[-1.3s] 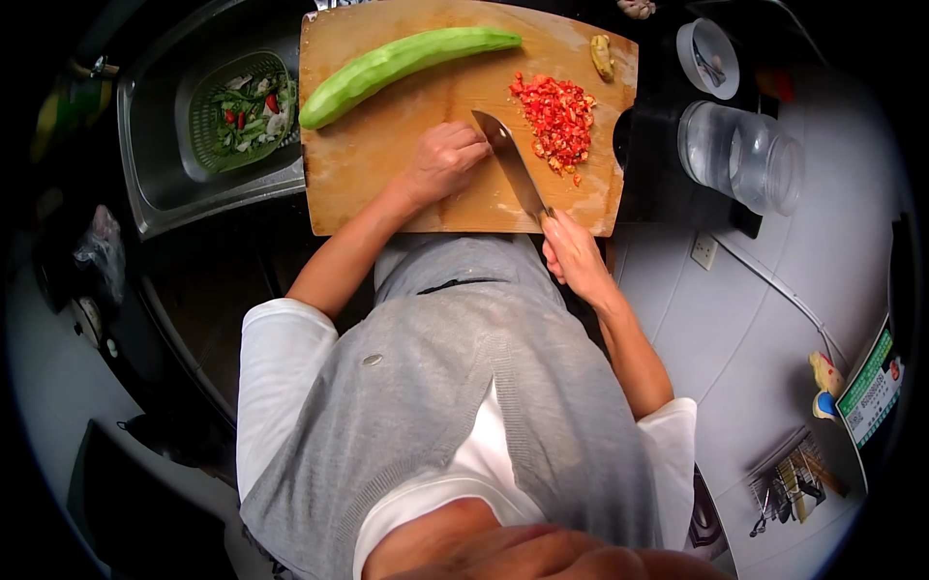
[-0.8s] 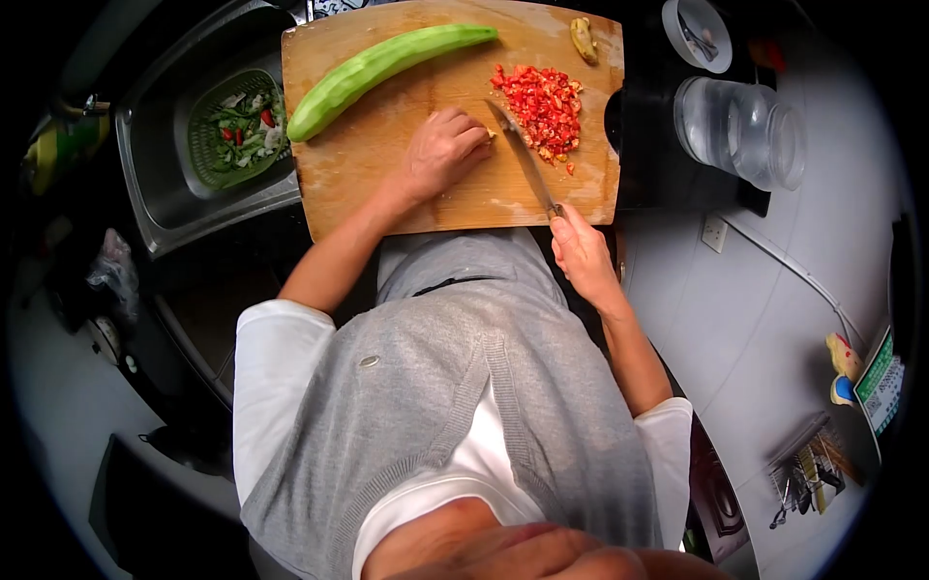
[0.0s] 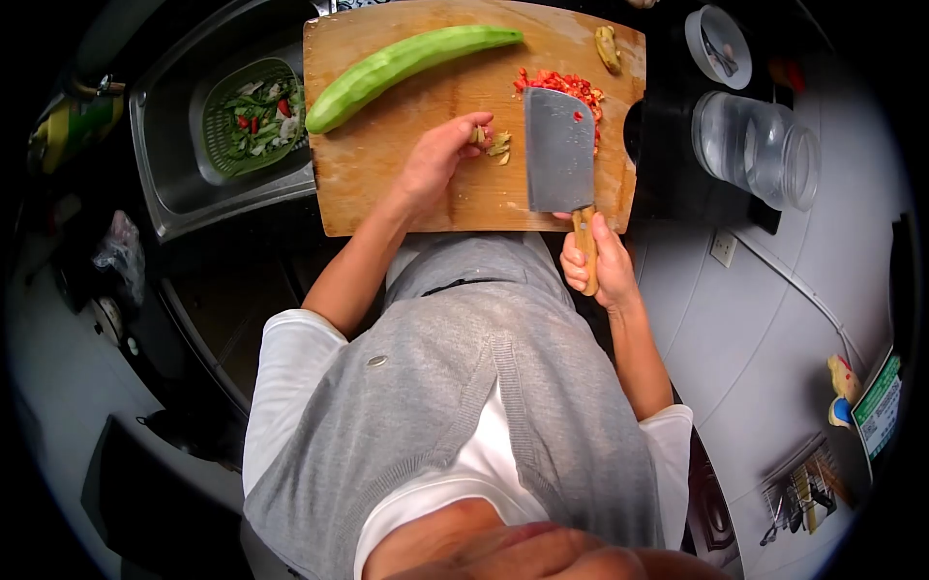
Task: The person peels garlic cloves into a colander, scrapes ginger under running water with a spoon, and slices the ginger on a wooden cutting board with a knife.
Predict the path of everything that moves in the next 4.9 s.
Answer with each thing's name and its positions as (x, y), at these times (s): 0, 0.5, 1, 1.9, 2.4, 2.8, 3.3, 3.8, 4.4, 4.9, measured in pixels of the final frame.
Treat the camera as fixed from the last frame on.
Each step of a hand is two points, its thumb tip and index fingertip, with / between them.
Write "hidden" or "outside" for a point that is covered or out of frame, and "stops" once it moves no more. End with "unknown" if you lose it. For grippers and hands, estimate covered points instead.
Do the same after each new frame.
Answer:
cleaver with wooden handle: (563, 167) (559, 164) (558, 168) (556, 144) (535, 186) (530, 175) (534, 170) (517, 171) stops
left hand: (464, 123)/(493, 119) (478, 144)/(491, 122) (491, 167)/(494, 144) (484, 164)/(487, 149) (502, 164)/(503, 153) (501, 160)/(502, 151) (501, 166)/(500, 155) (494, 162)/(495, 155) stops
right hand: (597, 214)/(554, 220) (586, 223)/(570, 214) (583, 224)/(566, 225) (585, 205)/(580, 202) (567, 234)/(564, 226) (561, 224)/(563, 212) (563, 226)/(561, 214) (550, 221)/(549, 213) (555, 227)/(556, 234) (555, 225)/(558, 240)

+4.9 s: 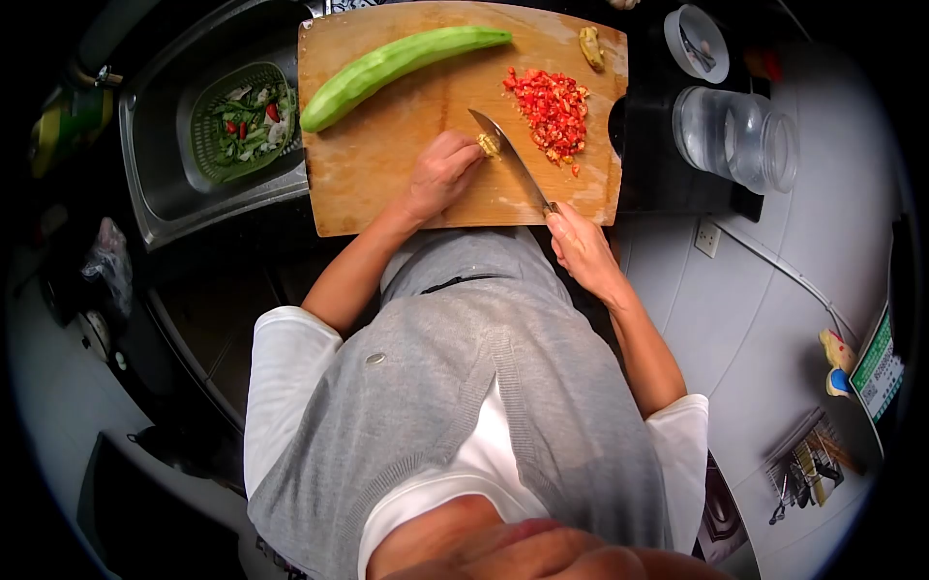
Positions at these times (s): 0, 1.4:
cut ginger pieces: (488, 144) (507, 152)
left hand: (481, 160)/(482, 152) (440, 139)/(447, 125)
right hand: (549, 215)/(551, 230) (561, 230)/(565, 210)

